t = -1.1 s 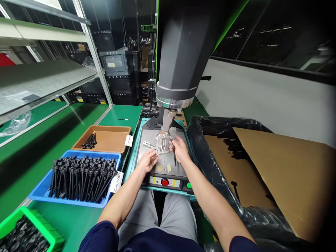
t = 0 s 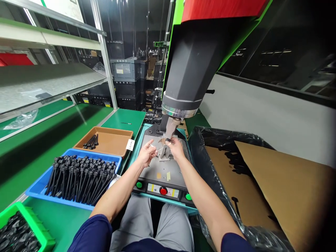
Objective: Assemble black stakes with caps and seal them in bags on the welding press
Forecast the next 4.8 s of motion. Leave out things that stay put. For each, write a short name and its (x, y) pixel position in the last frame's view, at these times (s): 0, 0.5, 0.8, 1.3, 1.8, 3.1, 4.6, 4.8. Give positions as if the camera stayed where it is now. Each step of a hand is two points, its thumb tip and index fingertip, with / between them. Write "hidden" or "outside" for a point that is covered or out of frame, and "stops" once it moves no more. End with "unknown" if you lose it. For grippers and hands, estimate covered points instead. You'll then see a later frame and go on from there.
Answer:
left hand: (157, 147)/(153, 140) (157, 148)/(153, 141) (157, 149)/(153, 141) (155, 151)/(151, 143) (156, 151)/(151, 144) (138, 185)/(135, 174) (160, 151)/(158, 152) (161, 152)/(157, 149)
right hand: (166, 141)/(167, 138) (166, 141)/(167, 139) (165, 143)/(168, 139) (187, 142)/(182, 142) (185, 143)/(181, 142) (191, 196)/(196, 187) (180, 173)/(182, 170) (172, 159)/(173, 156)

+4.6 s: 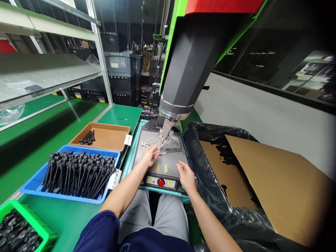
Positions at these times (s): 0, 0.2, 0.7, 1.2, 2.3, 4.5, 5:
black plastic stake: hidden hidden (164, 139) (163, 139) (169, 168) hidden hidden
left hand: (158, 145)/(156, 146) (159, 146)/(155, 143) (161, 141)/(156, 137) (160, 141)/(155, 136) (168, 176)/(168, 173) (19, 228)/(8, 238) (77, 188)/(77, 179)
right hand: (176, 165)/(178, 162) (169, 153)/(170, 149) (166, 137)/(165, 134) (164, 135)/(165, 133) (165, 166)/(167, 159) unknown

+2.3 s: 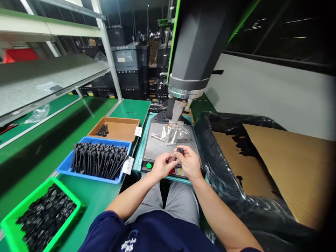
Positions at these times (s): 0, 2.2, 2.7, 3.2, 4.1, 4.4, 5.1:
black plastic stake: hidden hidden hidden (238, 192) (169, 169) (172, 168) (184, 151)
small black cap: hidden hidden (98, 165) (154, 162) (166, 164) (170, 163) hidden
left hand: (178, 162)/(178, 159) (61, 196)/(55, 201) (99, 168)/(98, 162) (156, 169)/(155, 159) (165, 167)/(169, 161) (168, 166)/(173, 160) (170, 140)/(166, 140)

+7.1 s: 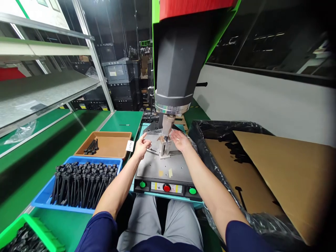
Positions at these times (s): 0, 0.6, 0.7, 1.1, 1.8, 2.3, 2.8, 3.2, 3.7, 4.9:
left hand: (152, 141)/(147, 132) (153, 143)/(148, 137) (153, 143)/(148, 138) (154, 145)/(149, 142) (143, 178)/(136, 169) (141, 183)/(137, 172) (140, 177)/(138, 170) (155, 155)/(153, 154) (157, 146)/(154, 144) (161, 147)/(156, 141)
right hand: (177, 132)/(176, 131) (178, 133)/(174, 133) (177, 134)/(174, 135) (178, 136)/(176, 138) (193, 181)/(197, 176) (193, 190)/(199, 179) (191, 190)/(200, 179) (196, 184)/(199, 178) (167, 157)/(167, 155) (168, 141)/(169, 138)

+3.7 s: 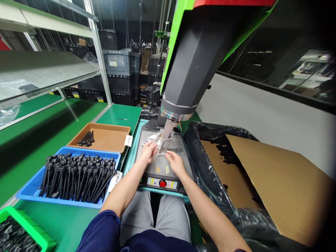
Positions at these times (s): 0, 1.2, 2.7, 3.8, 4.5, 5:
left hand: (158, 143)/(154, 141) (163, 144)/(158, 137) (110, 179)/(111, 175) (19, 206)/(18, 207) (12, 249)/outside (76, 188)/(75, 181)
right hand: (167, 155)/(166, 152) (169, 139)/(169, 136) (167, 177)/(165, 173) unknown

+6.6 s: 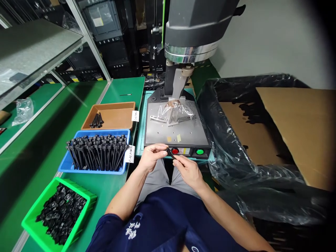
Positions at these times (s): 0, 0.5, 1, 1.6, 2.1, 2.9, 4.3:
black plastic stake: (173, 157) (176, 157) (188, 157) (180, 131) (174, 111) (172, 113) hidden
left hand: (167, 154)/(165, 149) (173, 154)/(173, 147) (177, 146)/(177, 137) (167, 122)/(164, 120) (166, 111)/(163, 109) (165, 109)/(161, 107) (166, 116)/(161, 104)
right hand: (175, 160)/(170, 157) (177, 159)/(175, 164) (183, 138)/(178, 140) (179, 117)/(179, 116) (176, 106)/(176, 102) (174, 104)/(173, 102) (188, 119)/(189, 116)

